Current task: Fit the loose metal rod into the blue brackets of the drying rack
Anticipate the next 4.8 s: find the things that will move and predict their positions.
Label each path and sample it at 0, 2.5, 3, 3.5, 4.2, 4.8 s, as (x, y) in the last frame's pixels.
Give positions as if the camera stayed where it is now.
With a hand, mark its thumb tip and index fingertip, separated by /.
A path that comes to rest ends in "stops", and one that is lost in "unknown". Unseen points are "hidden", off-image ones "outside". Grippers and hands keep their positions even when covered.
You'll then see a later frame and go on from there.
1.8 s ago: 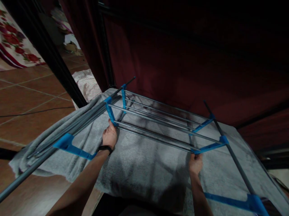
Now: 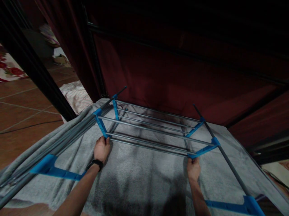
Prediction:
left hand: (108, 138)/(107, 139) (111, 132)/(105, 130) (109, 132)/(105, 129) (107, 137)/(100, 131) (135, 152)/(143, 148) (146, 142)/(153, 141)
right hand: (190, 159)/(190, 158) (194, 154)/(196, 151) (172, 172)/(172, 163) (165, 173)/(165, 164) (166, 171)/(168, 162) (166, 170)/(168, 162)

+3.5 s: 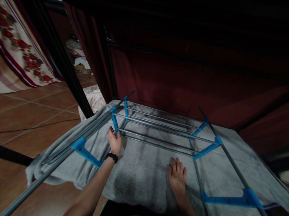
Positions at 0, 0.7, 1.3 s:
left hand: (119, 132)/(113, 126) (143, 146)/(149, 144) (152, 137)/(158, 136)

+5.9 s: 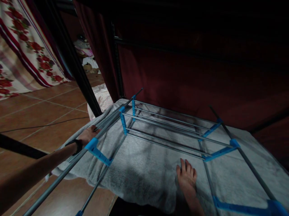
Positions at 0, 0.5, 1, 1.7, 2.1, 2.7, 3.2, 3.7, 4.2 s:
thin gray metal rod: hidden hidden (136, 112) (166, 121) (164, 138) (157, 142) (158, 143) (157, 145) (161, 152)
right hand: (180, 169)/(180, 161) (179, 167)/(180, 160) (179, 166)/(180, 159) (180, 166)/(180, 159) (200, 164)/(200, 161) (213, 153)/(213, 154) (212, 149)/(213, 154) (208, 151)/(210, 152) (200, 161)/(202, 163)

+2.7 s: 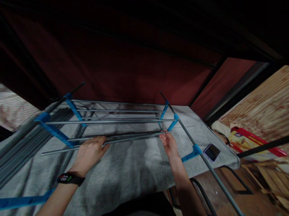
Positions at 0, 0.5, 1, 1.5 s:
thin gray metal rod: (115, 142) (117, 142) (117, 145) (124, 150)
left hand: (108, 143)/(104, 145) (106, 146)/(106, 145) (105, 149)/(105, 148) (111, 154)/(112, 153)
right hand: (166, 131)/(166, 132) (165, 128)/(166, 131) (163, 131)/(164, 131) (160, 141)/(161, 142)

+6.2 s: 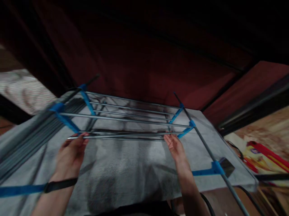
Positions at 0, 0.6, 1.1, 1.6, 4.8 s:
thin gray metal rod: (126, 137) (133, 133) (133, 132) (135, 132) (136, 130)
left hand: (86, 138)/(80, 137) (80, 129)/(78, 127) stops
right hand: (171, 136)/(173, 136) (172, 133)/(171, 132) (171, 134)/(170, 132) (134, 143)/(129, 142) (79, 128)/(76, 124)

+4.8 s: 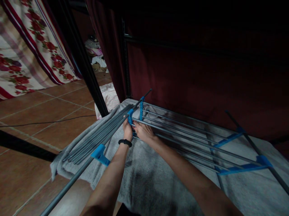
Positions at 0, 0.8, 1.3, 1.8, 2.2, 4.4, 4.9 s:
right hand: (135, 128)/(133, 124) (141, 134)/(136, 128) (154, 128)/(151, 124) (154, 127)/(150, 123) (153, 127)/(150, 123) (170, 133)/(172, 133) (187, 138)/(187, 137)

